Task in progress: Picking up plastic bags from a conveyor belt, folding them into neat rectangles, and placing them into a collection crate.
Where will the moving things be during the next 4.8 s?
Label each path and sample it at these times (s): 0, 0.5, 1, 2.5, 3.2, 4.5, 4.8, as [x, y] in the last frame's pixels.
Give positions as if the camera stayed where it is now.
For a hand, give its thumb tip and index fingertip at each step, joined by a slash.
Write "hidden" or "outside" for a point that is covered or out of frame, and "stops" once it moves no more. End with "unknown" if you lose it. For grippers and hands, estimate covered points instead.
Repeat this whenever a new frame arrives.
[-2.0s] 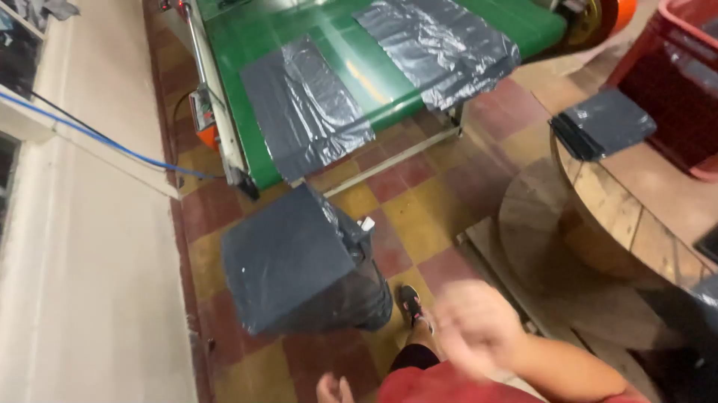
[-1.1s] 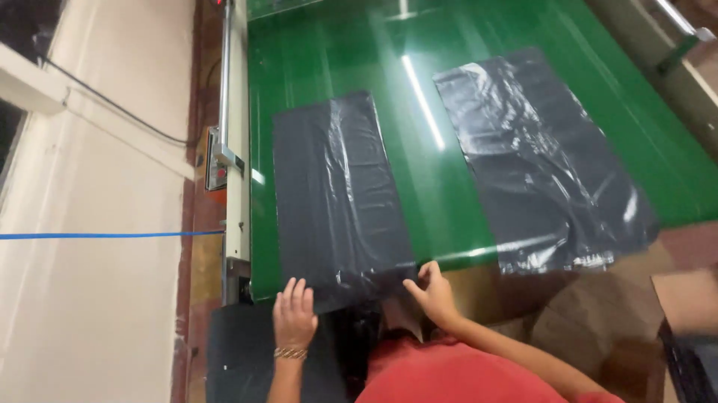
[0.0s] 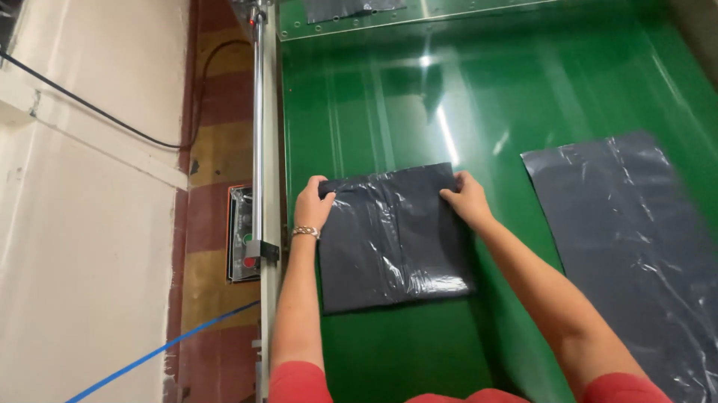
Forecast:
dark gray plastic bag: [395, 237] [385, 231] [384, 258] [420, 285] [411, 305] stops
dark gray plastic bag: [630, 257] [630, 257] [630, 257] [630, 257] [620, 266] [575, 213] [545, 210]
left hand: [332, 194]/[326, 180] [428, 240]/[418, 228] [294, 237]/[330, 239] [384, 270]/[385, 276] [708, 354]/[714, 314] [544, 169]/[570, 181] [543, 176]/[533, 168]
right hand: [439, 192]/[451, 181] [422, 185]/[429, 171] [446, 274]/[436, 273] [446, 307]/[437, 297] outside/[676, 399] [676, 183]/[660, 167] [639, 151]/[667, 133]

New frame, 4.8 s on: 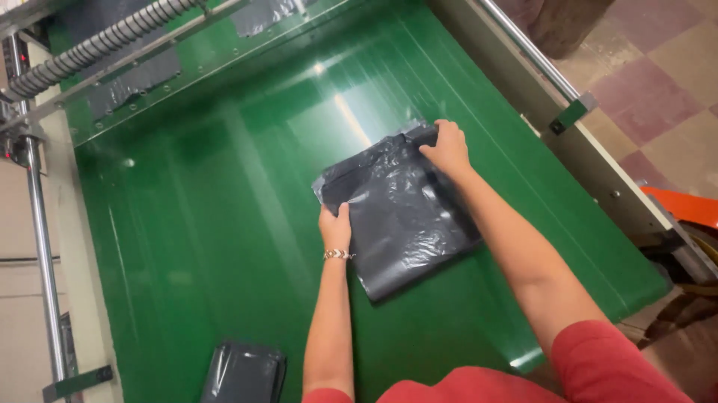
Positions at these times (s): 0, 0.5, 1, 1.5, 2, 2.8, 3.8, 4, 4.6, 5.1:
dark gray plastic bag: [245, 375] [245, 375] [245, 375] [245, 375] [245, 375] [245, 375] [262, 385] outside outside outside
dark gray plastic bag: [398, 213] [398, 207] [407, 229] [418, 225] [432, 279] [420, 266] [277, 355] [312, 394] outside outside
left hand: [345, 203]/[338, 197] [407, 214]/[401, 206] [320, 233]/[359, 223] [408, 301]/[391, 296] [430, 285]/[430, 285] [380, 328]/[366, 320] [243, 386]/[230, 380] outside outside outside
right hand: [421, 150]/[438, 125] [416, 154]/[428, 137] [479, 222]/[475, 222] [460, 255]/[442, 235] [452, 334]/[424, 324] [419, 296]/[427, 275] outside/[265, 357] outside outside outside

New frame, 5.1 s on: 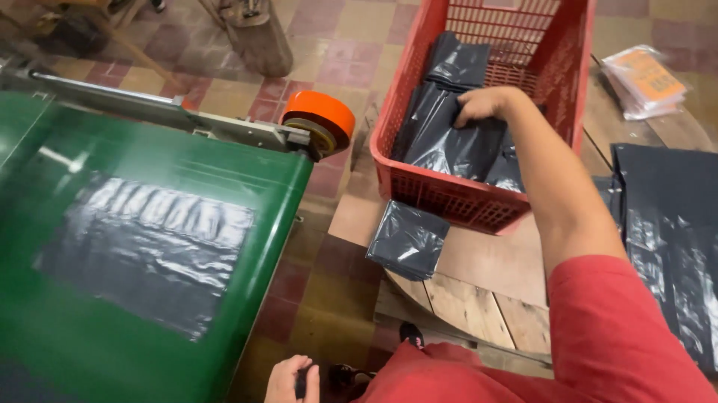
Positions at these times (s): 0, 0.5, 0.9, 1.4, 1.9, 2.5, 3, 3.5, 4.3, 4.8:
dark gray plastic bag: [148, 252] [148, 252] [148, 252] [148, 252] [134, 265] [99, 283] [147, 280] [129, 282] [138, 289] [138, 286]
left hand: [313, 368]/[309, 359] [314, 353]/[310, 347] [287, 350]/[251, 336] [228, 320]/[226, 321] [211, 343]/[196, 322] [124, 345]/[125, 339] [77, 316]/[76, 326] [72, 321]/[111, 291] [153, 285]/[125, 283] [149, 340]/[149, 347]
right hand: [456, 128]/[454, 123] [421, 165]/[411, 123] [420, 120]/[410, 103] [254, 312]/[221, 282] [246, 266]/[244, 258] [192, 236]/[184, 235] [129, 236]/[119, 222] [117, 241]/[103, 236] [120, 312]/[102, 292] [159, 314]/[132, 299]

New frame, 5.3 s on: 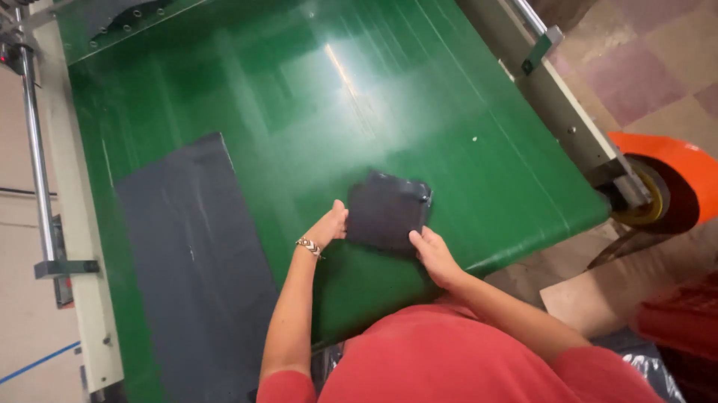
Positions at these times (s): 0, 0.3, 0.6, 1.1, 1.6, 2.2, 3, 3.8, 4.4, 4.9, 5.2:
dark gray plastic bag: [200, 274] [200, 274] [200, 274] [227, 259] [232, 224] [253, 208] [241, 230] [232, 230] [270, 245] [269, 249] [369, 214]
left hand: [344, 201]/[358, 213] [373, 207]/[359, 211] [353, 270]/[330, 254] [219, 399]/[209, 373] [107, 277]/[103, 274] [121, 188]/[108, 188] [107, 249]/[140, 239] [162, 298]/[159, 299] [204, 255]/[213, 255] [220, 273]/[202, 279] [333, 223]/[316, 231]
right hand: [413, 233]/[404, 231] [425, 221]/[422, 217] [404, 264]/[407, 261] [270, 390]/[247, 360] [218, 233]/[222, 232] [203, 162]/[204, 133] [219, 243]/[205, 242] [196, 287]/[171, 272] [253, 268]/[251, 263] [264, 271]/[274, 256] [383, 231]/[405, 207]

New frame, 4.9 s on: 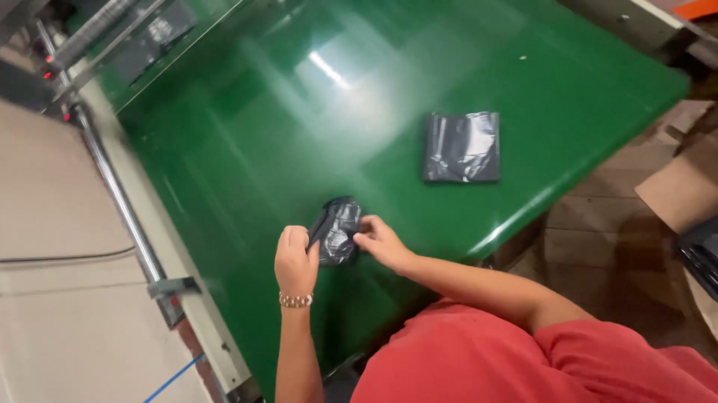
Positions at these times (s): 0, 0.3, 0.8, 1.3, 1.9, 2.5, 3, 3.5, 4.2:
dark gray plastic bag: [461, 147] [461, 147] [460, 148] [484, 150] [645, 266] outside hidden hidden hidden
dark gray plastic bag: [337, 232] [444, 161] [464, 146] [489, 145] [663, 268] outside hidden hidden hidden
stack of folded dark bags: [701, 257] [701, 257] [701, 257] [701, 257] [701, 257] [701, 257] outside [716, 258] outside
left hand: [318, 241]/[305, 248] [420, 158]/[405, 170] [443, 135]/[427, 142] [475, 150]/[463, 142] [677, 234]/[683, 188] outside outside outside outside
right hand: [353, 236]/[356, 222] [468, 156]/[485, 125] [489, 138]/[502, 105] [497, 154]/[524, 100] [701, 275]/[715, 276] outside outside outside outside

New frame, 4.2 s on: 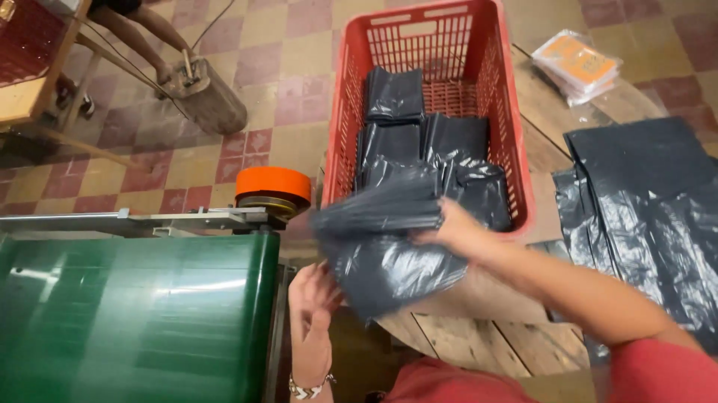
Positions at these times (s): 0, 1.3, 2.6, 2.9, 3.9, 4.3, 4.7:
stack of folded dark bags: [387, 246] [404, 200] hidden hidden hidden hidden hidden
dark gray plastic bag: hidden hidden outside outside outside outside [178, 390]
left hand: [320, 304]/[315, 267] [354, 334]/[353, 330] outside outside outside outside outside
right hand: [409, 238]/[410, 210] [376, 120]/[387, 116] unknown

